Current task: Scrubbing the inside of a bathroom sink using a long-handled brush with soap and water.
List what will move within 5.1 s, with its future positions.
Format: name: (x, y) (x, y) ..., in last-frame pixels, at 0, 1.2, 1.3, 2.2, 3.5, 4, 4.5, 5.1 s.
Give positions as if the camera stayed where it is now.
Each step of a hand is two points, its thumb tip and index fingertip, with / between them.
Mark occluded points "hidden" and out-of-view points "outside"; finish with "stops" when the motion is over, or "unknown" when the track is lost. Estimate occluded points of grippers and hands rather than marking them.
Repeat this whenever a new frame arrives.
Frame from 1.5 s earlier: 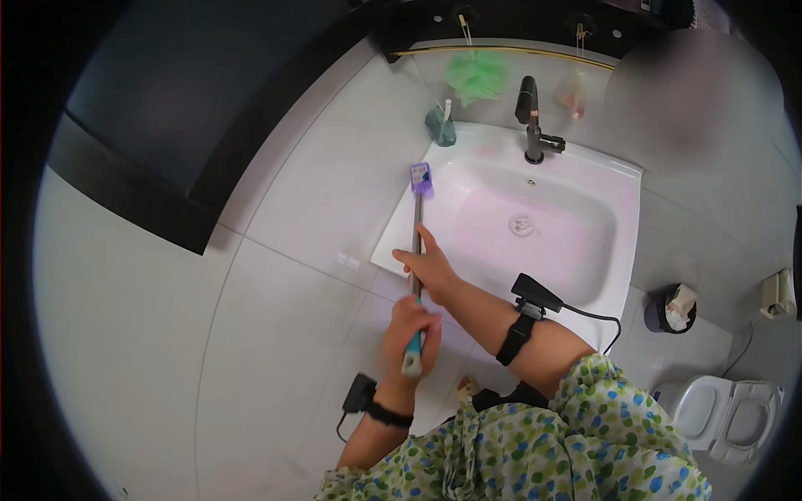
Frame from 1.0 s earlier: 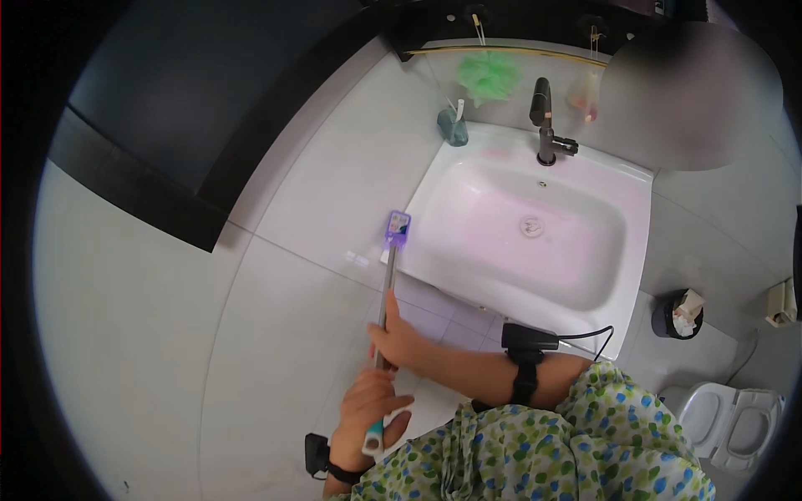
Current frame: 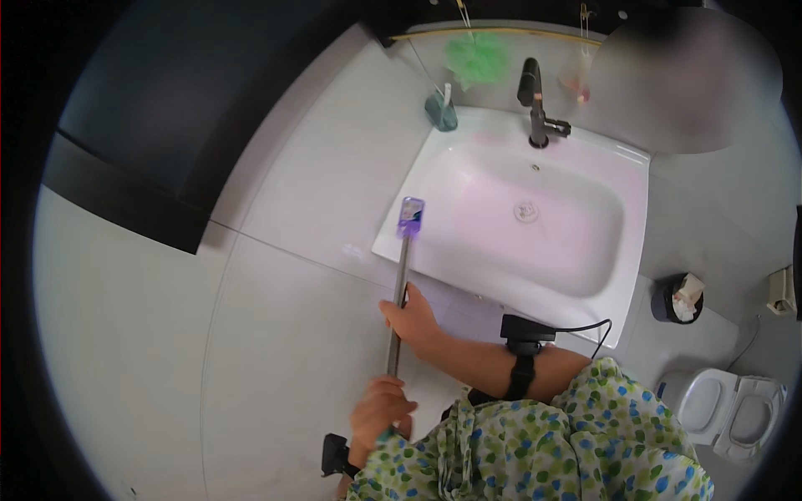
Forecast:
long-handled purple scrub brush: (399, 304) (463, 201) (468, 201) (501, 240) (561, 304) (501, 352) (416, 350) (475, 347)
left hand: (407, 404)/(412, 408) (479, 277)/(473, 274) (483, 276)/(477, 273) (496, 333)/(495, 330) (497, 387)/(501, 381) (393, 407)/(397, 400) (312, 419)/(319, 407) (383, 403)/(385, 397)
right hand: (376, 299)/(390, 292) (454, 191)/(471, 174) (459, 190)/(475, 172) (491, 227)/(515, 207) (575, 261)/(581, 269) (527, 319)/(535, 325) (429, 319)/(449, 319) (505, 307)/(515, 313)

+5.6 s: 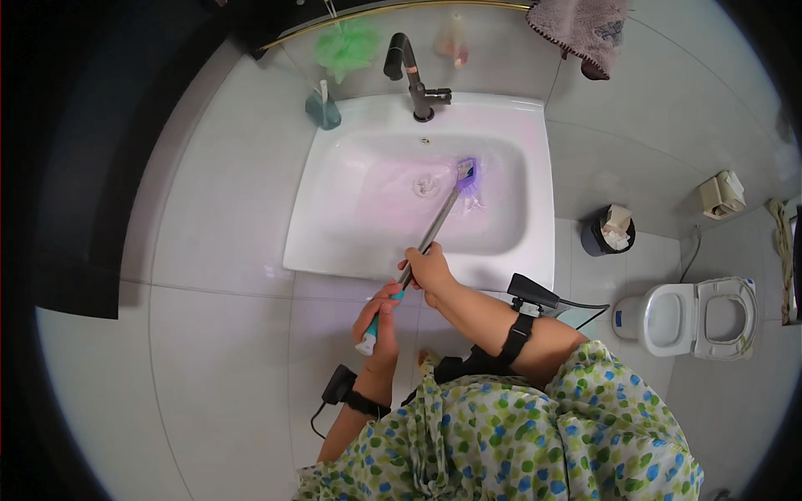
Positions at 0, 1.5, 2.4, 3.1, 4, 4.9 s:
long-handled purple scrub brush: (424, 245) (503, 216) (481, 271) (432, 212) (505, 211) (451, 197)
left hand: (386, 304)/(394, 296) (488, 300)/(490, 294) (415, 357)/(420, 352) (440, 303)/(440, 297) (499, 294)/(501, 286) (465, 290)/(468, 283)
right hand: (410, 243)/(416, 246) (490, 210)/(519, 194) (484, 244)/(499, 226) (419, 207)/(440, 175) (492, 198)/(512, 172) (435, 194)/(451, 166)

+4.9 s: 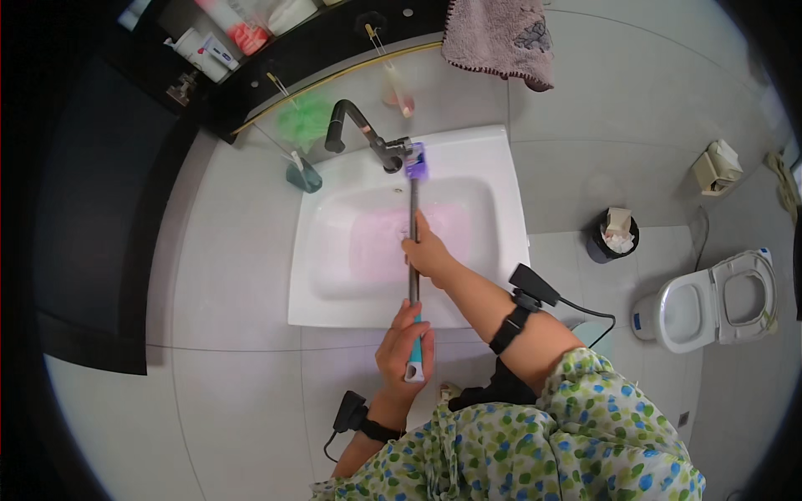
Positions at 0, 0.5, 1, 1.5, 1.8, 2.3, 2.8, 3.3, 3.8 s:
long-handled purple scrub brush: (414, 247) (447, 266) (459, 273) (456, 281) (431, 240) (386, 305) (353, 257) (330, 269) (326, 265)
left hand: (432, 334)/(432, 328) (442, 354)/(441, 348) (451, 371)/(441, 372) (452, 388)/(441, 388) (461, 330)/(448, 329) (389, 373)/(378, 372) (372, 335)/(362, 334) (357, 332)/(351, 332) (344, 325)/(333, 329)
right hand: (404, 244)/(419, 212) (442, 242)/(467, 216) (449, 255)/(476, 229) (447, 262)/(451, 251) (423, 223)/(417, 215) (391, 285)/(389, 278) (357, 236)/(352, 230) (333, 247)/(327, 244) (331, 241)/(329, 239)

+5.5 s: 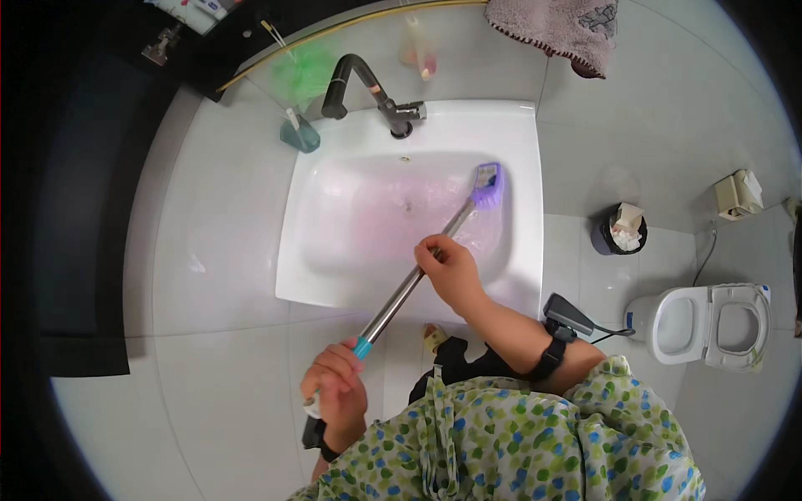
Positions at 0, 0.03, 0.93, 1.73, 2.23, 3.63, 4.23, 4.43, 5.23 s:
long-handled purple scrub brush: (410, 282) (410, 277) (491, 216) (487, 220) (446, 318) (382, 331) (352, 295) (372, 324) (372, 315)
left hand: (332, 381)/(344, 395) (332, 375)/(346, 391) (497, 323)/(494, 339) (451, 304)/(448, 312) (353, 392)/(375, 403) (314, 410)/(320, 417) (372, 374)/(359, 388) (373, 400)/(350, 418) (445, 407)/(421, 400)
right hand: (414, 252)/(415, 256) (415, 245)/(417, 249) (482, 180)/(484, 175) (499, 188)/(503, 182) (476, 274)/(483, 264) (398, 322)/(400, 298) (347, 327)/(348, 304) (378, 342)/(367, 320) (397, 353)/(378, 321)

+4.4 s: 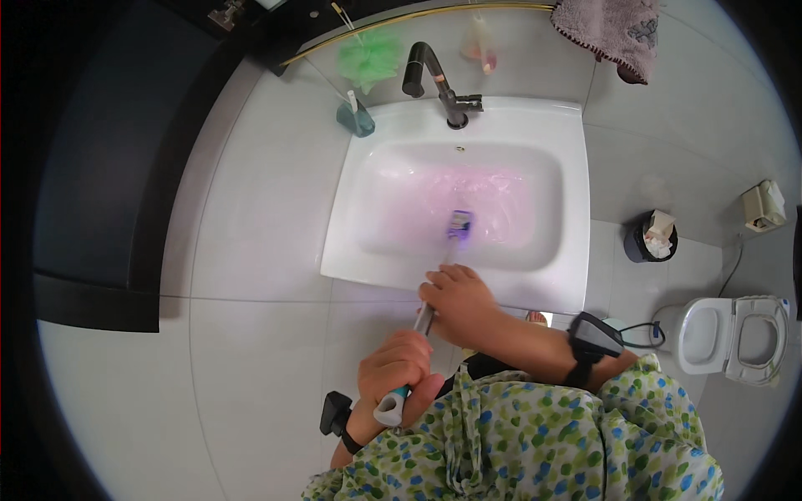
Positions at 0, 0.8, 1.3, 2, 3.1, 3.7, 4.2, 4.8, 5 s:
long-handled purple scrub brush: (435, 294) (443, 280) (464, 243) (466, 273) (475, 244) (472, 271) (428, 260) (441, 245) (429, 273)
left hand: (436, 366)/(411, 383) (511, 373)/(490, 364) (503, 329)/(497, 323) (496, 373)/(492, 367) (504, 333)/(498, 332) (467, 364)/(465, 365) (458, 348)/(452, 347) (482, 350)/(480, 343) (482, 391)/(480, 360)
right hand: (432, 317)/(423, 294) (458, 324)/(441, 291) (463, 278)/(463, 248) (472, 303)/(480, 281) (471, 279)/(477, 265) (466, 315)/(471, 297) (432, 304)/(434, 280) (448, 287)/(449, 263) (446, 319)/(445, 294)

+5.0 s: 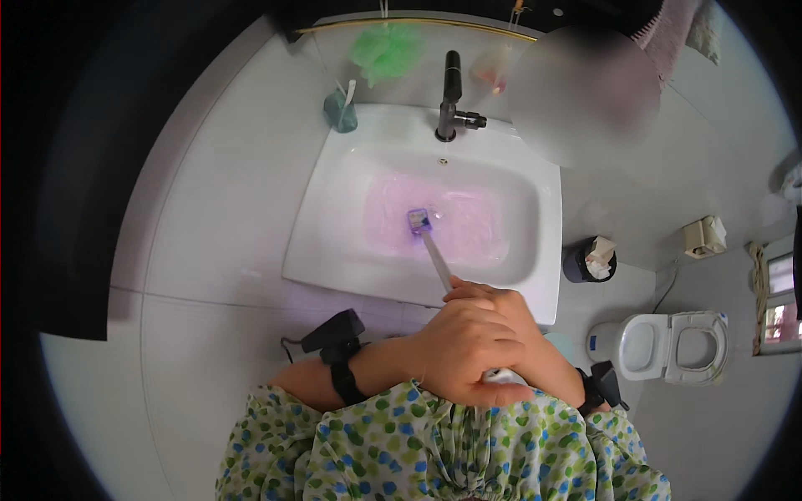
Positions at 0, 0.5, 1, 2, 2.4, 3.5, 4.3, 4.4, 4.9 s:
long-handled purple scrub brush: (447, 281) (462, 293) (428, 249) (399, 304) (457, 315) (558, 382) (552, 386) (543, 357) (462, 277)
left hand: (520, 390)/(511, 362) (518, 396)/(496, 390) (513, 345)/(493, 334) (535, 376)/(529, 370) (579, 426)/(598, 410) (552, 481)/(570, 491) (531, 494)/outside (527, 489)/(554, 497) (487, 386)/(477, 364)
right hand: (455, 328)/(451, 303) (468, 327)/(467, 303) (438, 272)/(432, 262) (440, 339)/(432, 331) (478, 360)/(469, 349) (518, 430)/(518, 414) (531, 457)/(545, 437) (518, 418)/(531, 395) (447, 301)/(451, 286)

